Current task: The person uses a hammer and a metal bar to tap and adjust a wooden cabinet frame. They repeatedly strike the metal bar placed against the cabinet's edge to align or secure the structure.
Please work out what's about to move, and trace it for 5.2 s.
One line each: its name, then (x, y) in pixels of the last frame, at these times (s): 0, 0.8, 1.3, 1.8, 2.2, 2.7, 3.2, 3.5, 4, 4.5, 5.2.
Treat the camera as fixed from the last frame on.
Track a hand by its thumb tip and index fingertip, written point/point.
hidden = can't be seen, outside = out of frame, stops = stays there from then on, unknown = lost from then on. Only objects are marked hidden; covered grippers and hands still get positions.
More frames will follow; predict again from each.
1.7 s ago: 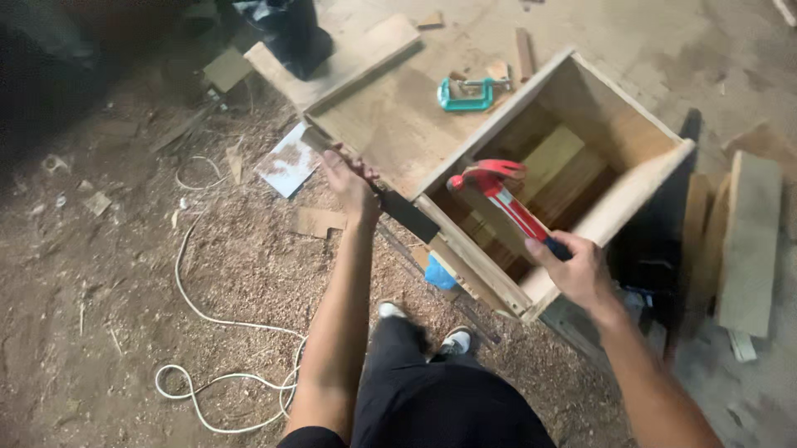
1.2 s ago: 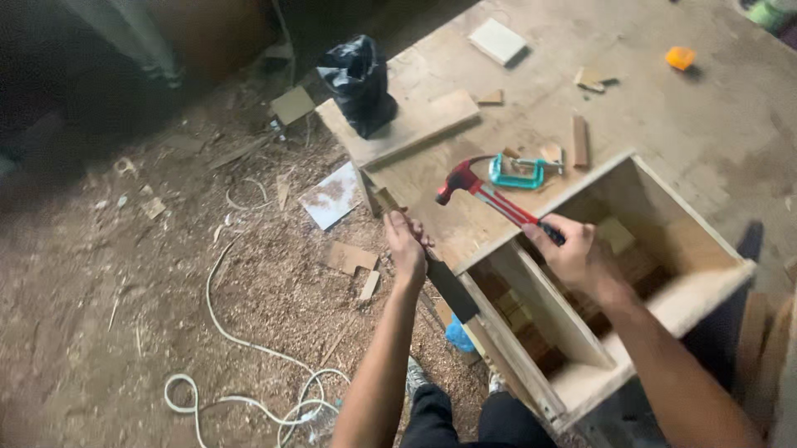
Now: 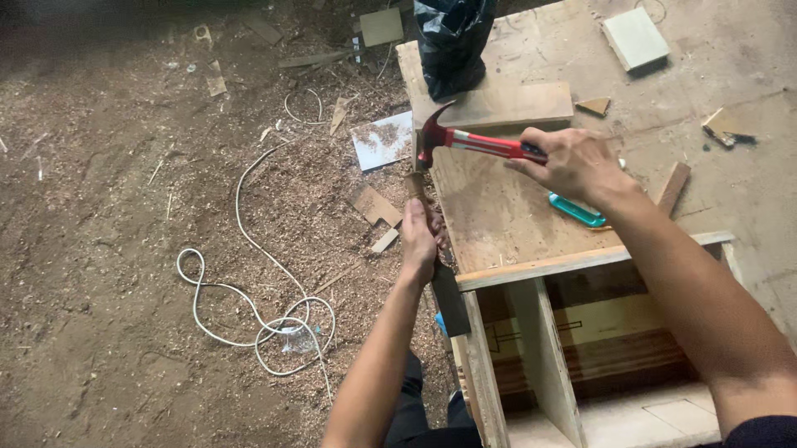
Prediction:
red claw hammer: (477, 143) (469, 158) (478, 123) (467, 120) (461, 129) (468, 121) (467, 127) (461, 127) (457, 129) (465, 108) (462, 141)
wide metal chisel with wooden handle: (438, 258) (436, 257) (439, 258) (442, 264) (455, 288) (429, 261) (425, 258) (428, 257) (431, 262) (438, 261) (442, 265)
left hand: (415, 198)/(434, 206) (419, 200)/(436, 207) (424, 204)/(442, 208) (429, 210)/(443, 214) (444, 227)/(459, 233) (415, 214)/(423, 209) (383, 201)/(414, 205) (389, 198)/(421, 204) (397, 201)/(422, 208) (412, 200)/(435, 208) (413, 201)/(439, 212)
right hand: (509, 167)/(525, 153) (500, 181)/(520, 167) (508, 150)/(533, 141) (505, 135)/(520, 116) (501, 150)/(518, 122) (499, 142)/(516, 122) (499, 147)/(521, 130) (495, 149)/(511, 128) (490, 149)/(508, 134) (495, 128)/(517, 121) (491, 152)/(506, 136)

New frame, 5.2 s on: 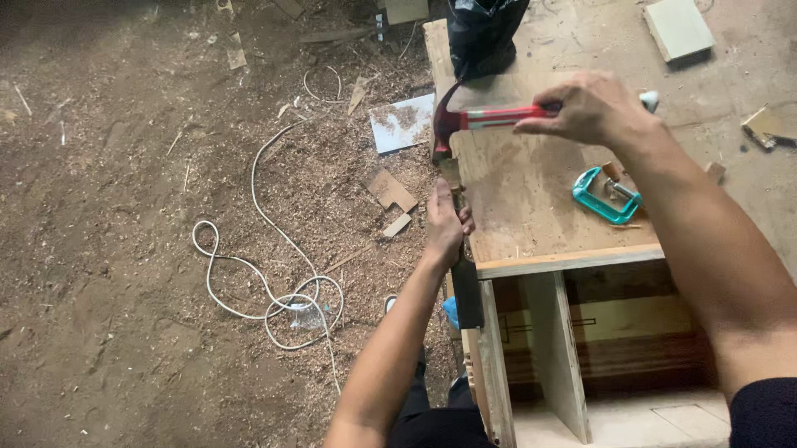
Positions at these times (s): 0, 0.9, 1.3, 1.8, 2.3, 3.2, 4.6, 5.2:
red claw hammer: (491, 118) (500, 95) (491, 103) (493, 101) (487, 117) (489, 106) (489, 130) (490, 125)
wide metal chisel with wooden handle: (461, 246) (449, 230) (451, 241) (453, 241) (456, 244) (454, 249) (461, 257) (459, 261)
left hand: (436, 179)/(461, 191) (420, 168)/(446, 181) (425, 178)/(451, 192) (428, 180)/(455, 188) (432, 180)/(458, 193) (433, 185)/(459, 197) (441, 191)/(466, 206) (438, 197)/(463, 208)
right hand: (522, 131)/(538, 114) (526, 121)/(551, 108) (523, 128)/(542, 108) (528, 120)/(546, 106) (523, 133)/(536, 117) (524, 136)/(536, 124) (526, 139)/(537, 131) (526, 149)/(543, 130)

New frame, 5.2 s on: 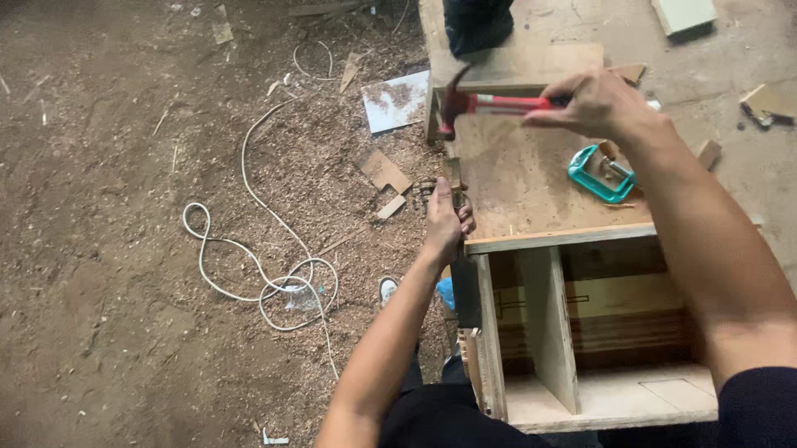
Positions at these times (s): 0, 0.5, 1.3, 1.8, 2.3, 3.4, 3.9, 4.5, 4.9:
red claw hammer: (496, 106) (499, 123) (496, 120) (502, 132) (495, 134) (524, 119) (539, 121) (524, 110) (514, 43)
wide metal chisel with wooden handle: (462, 245) (465, 249) (461, 256) (464, 258) (462, 264) (453, 215) (450, 174) stops
left hand: (442, 180)/(467, 191) (442, 183)/(468, 194) (440, 191)/(463, 202) (442, 191)/(463, 207) (439, 197)/(467, 207) (426, 154)/(457, 163) (418, 109)/(447, 119) (422, 107)/(449, 118) (426, 105)/(451, 123)
right hand: (533, 131)/(551, 111) (531, 141)/(547, 123) (528, 145)/(545, 127) (531, 153)/(546, 136) (529, 156)/(540, 138) (553, 145)/(569, 137) (564, 149)/(581, 135) (554, 131)/(571, 120) (543, 66)/(565, 60)

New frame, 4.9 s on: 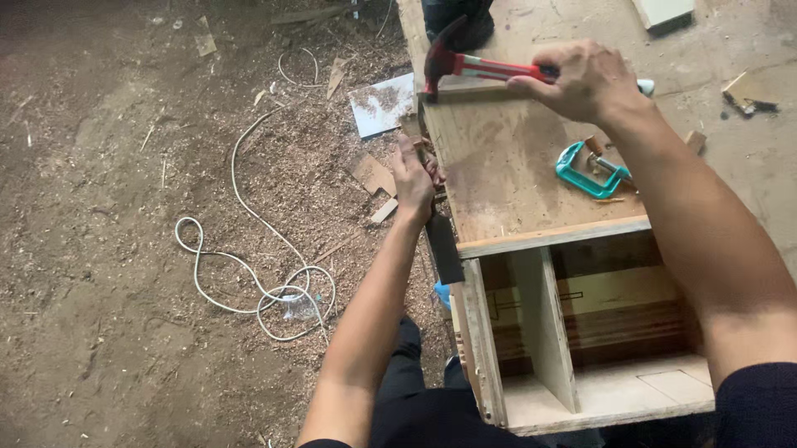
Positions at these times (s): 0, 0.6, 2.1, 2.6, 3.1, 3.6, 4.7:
red claw hammer: (484, 70) (466, 51) (465, 62) (465, 60) (472, 33) (469, 65) (460, 52)
right hand: (514, 91)/(536, 83) (494, 68)/(518, 43) (495, 79)/(511, 59) (494, 78)/(509, 61) (500, 60)/(517, 40) (494, 81)/(512, 55) (489, 81)/(505, 56)

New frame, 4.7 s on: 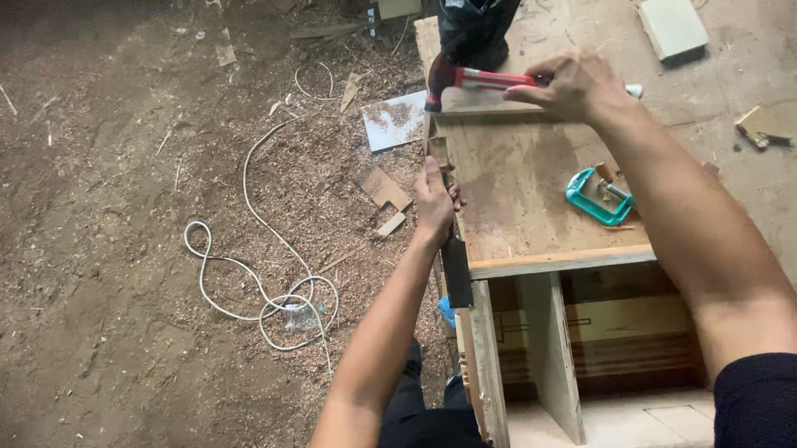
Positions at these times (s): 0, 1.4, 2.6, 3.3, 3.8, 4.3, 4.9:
red claw hammer: (484, 80) (497, 105) (481, 76) (480, 85) (479, 80) (482, 84) (484, 96)
wide metal chisel with wooden handle: (450, 225) (430, 228) (451, 223) stops
left hand: (432, 158)/(455, 170) (389, 165)/(418, 171) (424, 160)/(453, 172) stops
right hand: (513, 109)/(529, 85) (520, 129)/(540, 112) (512, 97)/(532, 74) (513, 107)/(526, 84) (507, 109)/(524, 84) (510, 105)/(526, 78) (512, 118)/(529, 90)

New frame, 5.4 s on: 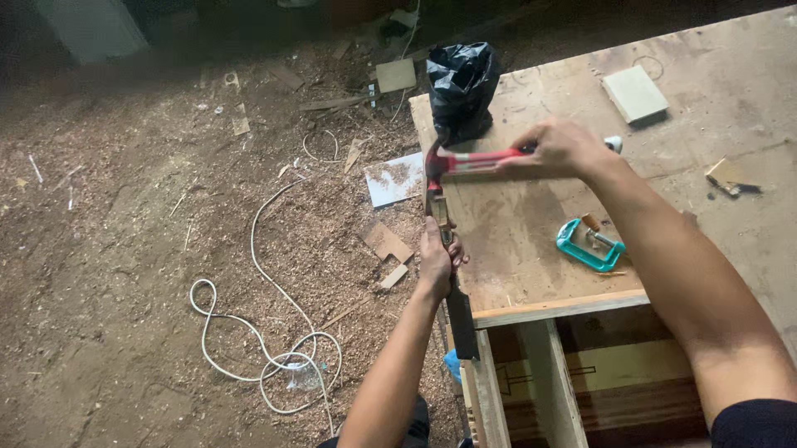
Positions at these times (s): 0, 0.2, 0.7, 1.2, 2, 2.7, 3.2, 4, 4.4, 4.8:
red claw hammer: (474, 161) (476, 165) (473, 160) (472, 160) (472, 170) (473, 141) (464, 168) (466, 151) (459, 170) (459, 153)
right hand: (502, 178)/(511, 160) (502, 180)/(511, 162) (501, 178)/(512, 156) (503, 178)/(512, 159) (495, 189)/(511, 168) (495, 166)/(509, 149) (494, 186)/(507, 168) (492, 171)/(505, 150) (481, 186)/(495, 160) (478, 171)/(493, 148)

